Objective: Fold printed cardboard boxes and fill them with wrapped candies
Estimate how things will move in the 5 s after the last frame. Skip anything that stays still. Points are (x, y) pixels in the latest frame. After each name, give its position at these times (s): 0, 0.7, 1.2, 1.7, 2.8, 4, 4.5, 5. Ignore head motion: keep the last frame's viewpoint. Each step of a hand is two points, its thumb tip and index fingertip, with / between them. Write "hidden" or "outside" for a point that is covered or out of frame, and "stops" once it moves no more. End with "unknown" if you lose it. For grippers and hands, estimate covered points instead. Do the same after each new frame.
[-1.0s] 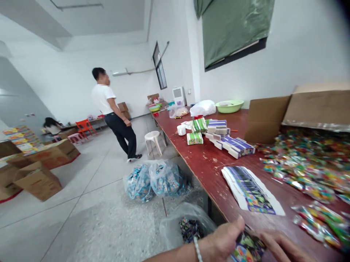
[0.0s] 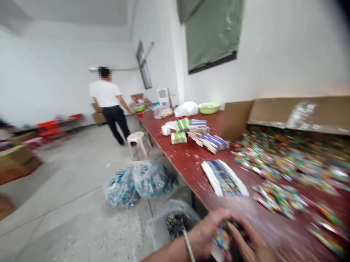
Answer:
small purple printed box: (224, 239) (232, 218) (243, 224) (244, 230) (234, 224) (229, 228) (208, 217) hidden
colorful wrapped candy: hidden (323, 231) (266, 224) (259, 222) hidden hidden hidden hidden
left hand: (230, 213)/(236, 221) (238, 213)/(227, 200) (243, 227)/(238, 209) (252, 245)/(256, 231) (234, 202)/(243, 218) (228, 199)/(242, 221) (207, 200)/(214, 201) (197, 192)/(195, 182)
right hand: (228, 227)/(225, 220) (319, 231)/(324, 233) (261, 227)/(255, 224) (260, 226)/(254, 220) (248, 215)/(243, 210) (232, 211)/(232, 213) unknown

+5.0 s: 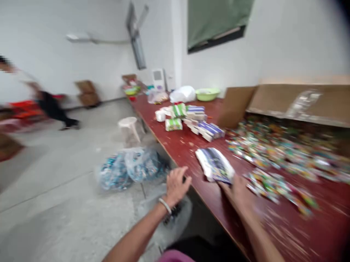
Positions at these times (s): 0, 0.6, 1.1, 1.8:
small purple printed box: hidden (220, 174) (219, 196) (213, 196)
left hand: (188, 179)/(187, 169) (217, 179)/(213, 168) (225, 204)/(225, 209) (228, 207)/(225, 204)
right hand: (223, 181)/(229, 180) (230, 179)/(238, 179) (232, 187)/(233, 186) (222, 191)/(219, 195)

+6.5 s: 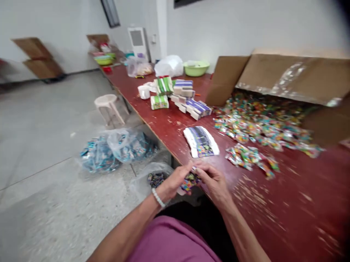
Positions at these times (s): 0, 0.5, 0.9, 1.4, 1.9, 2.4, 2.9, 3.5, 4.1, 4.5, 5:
small purple printed box: (190, 180) (191, 180) (191, 179) (190, 177) (193, 183) (197, 174) (196, 178) (200, 188) (204, 194) (201, 196) (200, 193)
colorful wrapped candy: hidden hidden hidden hidden (231, 159) (225, 176) (219, 176) (206, 179) hidden hidden hidden
left hand: (196, 162)/(203, 169) (195, 161)/(202, 171) (197, 162)/(202, 165) (195, 163)/(199, 163) (201, 179)/(195, 170) (196, 178)/(193, 170) (198, 186)/(200, 181) (205, 174)/(210, 184) (211, 184)/(213, 184) (208, 174)/(215, 185) (206, 173)/(213, 182)
right hand: (198, 170)/(196, 172) (199, 168)/(195, 170) (200, 168)/(198, 173) (196, 173)/(198, 164) (230, 162)/(233, 157) (241, 175)/(240, 173) (224, 179)/(224, 181) (220, 179)/(219, 175) (211, 185)/(210, 183) (212, 189)/(207, 188) (208, 184)/(208, 185)

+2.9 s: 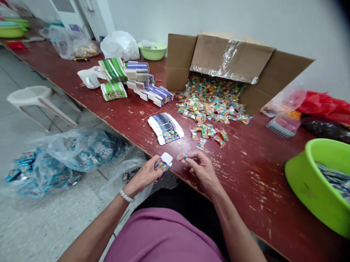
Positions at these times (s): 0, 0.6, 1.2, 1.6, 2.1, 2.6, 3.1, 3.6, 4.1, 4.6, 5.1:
small purple printed box: (162, 165) (165, 174) (168, 179) (166, 181) (165, 179) (140, 166) hidden hidden hidden hidden hidden
small purple printed box: hidden hidden hidden hidden hidden hidden hidden (169, 137) (176, 153) (178, 154) (181, 162)
colorful wrapped candy: (182, 157) (170, 163) hidden hidden hidden hidden hidden hidden hidden hidden hidden
left hand: (164, 172)/(166, 168) (167, 159)/(174, 167) (172, 167)/(176, 166) (170, 159)/(178, 167) (168, 158)/(177, 165) (141, 156)/(145, 155) (169, 141)/(165, 130) (167, 138)/(167, 134) (174, 150)/(170, 150) (182, 145)/(180, 151) (181, 141)/(180, 143)
right hand: (186, 159)/(187, 160) (181, 160)/(181, 157) (173, 168)/(173, 166) (174, 172)/(171, 172) (171, 168)/(171, 169) (167, 173)/(170, 159) (175, 168)/(174, 164) (177, 164)/(176, 161) (182, 150)/(182, 144) (187, 150)/(186, 152) (192, 157)/(192, 158)

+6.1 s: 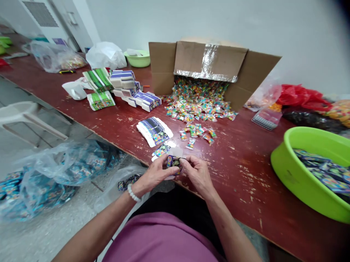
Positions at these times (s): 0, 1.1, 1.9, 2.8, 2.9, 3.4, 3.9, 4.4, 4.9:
small purple printed box: (173, 163) (170, 176) (169, 174) (170, 161) (172, 162) (175, 176) (171, 173) (171, 179) (171, 177)
colorful wrapped candy: (190, 143) (190, 143) (190, 143) (186, 160) (185, 159) (182, 160) hidden hidden hidden
left hand: (180, 169)/(177, 161) (172, 160)/(178, 165) (172, 157)/(179, 158) (168, 159)/(160, 155) (168, 163)/(161, 157) (180, 183)/(182, 169) (171, 159)/(177, 163) (174, 159)/(180, 167) (173, 158)/(182, 164)
right hand: (179, 160)/(178, 164) (177, 163)/(177, 165) (177, 165)/(172, 166) (192, 153)/(194, 153) (190, 155)/(193, 154) (187, 155)/(189, 155) (184, 162)/(184, 160) (180, 166)/(176, 167) (175, 168)/(174, 166)

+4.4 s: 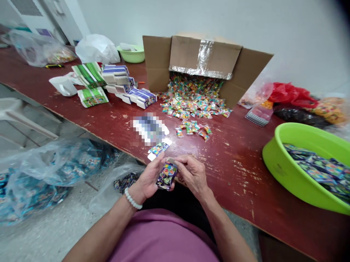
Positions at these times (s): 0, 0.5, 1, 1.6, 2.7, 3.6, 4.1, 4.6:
small purple printed box: (167, 175) (167, 173) (166, 171) (132, 182) hidden hidden hidden hidden
small purple printed box: (159, 149) (159, 149) (159, 149) (157, 149) (156, 155) (150, 161) (152, 160) (160, 160)
left hand: (170, 156)/(176, 163) (169, 154)/(178, 161) (169, 158)/(173, 156) (138, 169)/(139, 165) (160, 160)/(160, 158) (158, 178)/(160, 167) (163, 167)/(161, 166) (162, 162)/(153, 144)
right hand: (176, 163)/(172, 163) (171, 164)/(170, 162) (164, 177)/(167, 161) (147, 176)/(153, 154) (161, 153)/(165, 154) (157, 174)/(152, 165) (158, 156)/(158, 158) (164, 154)/(166, 146)

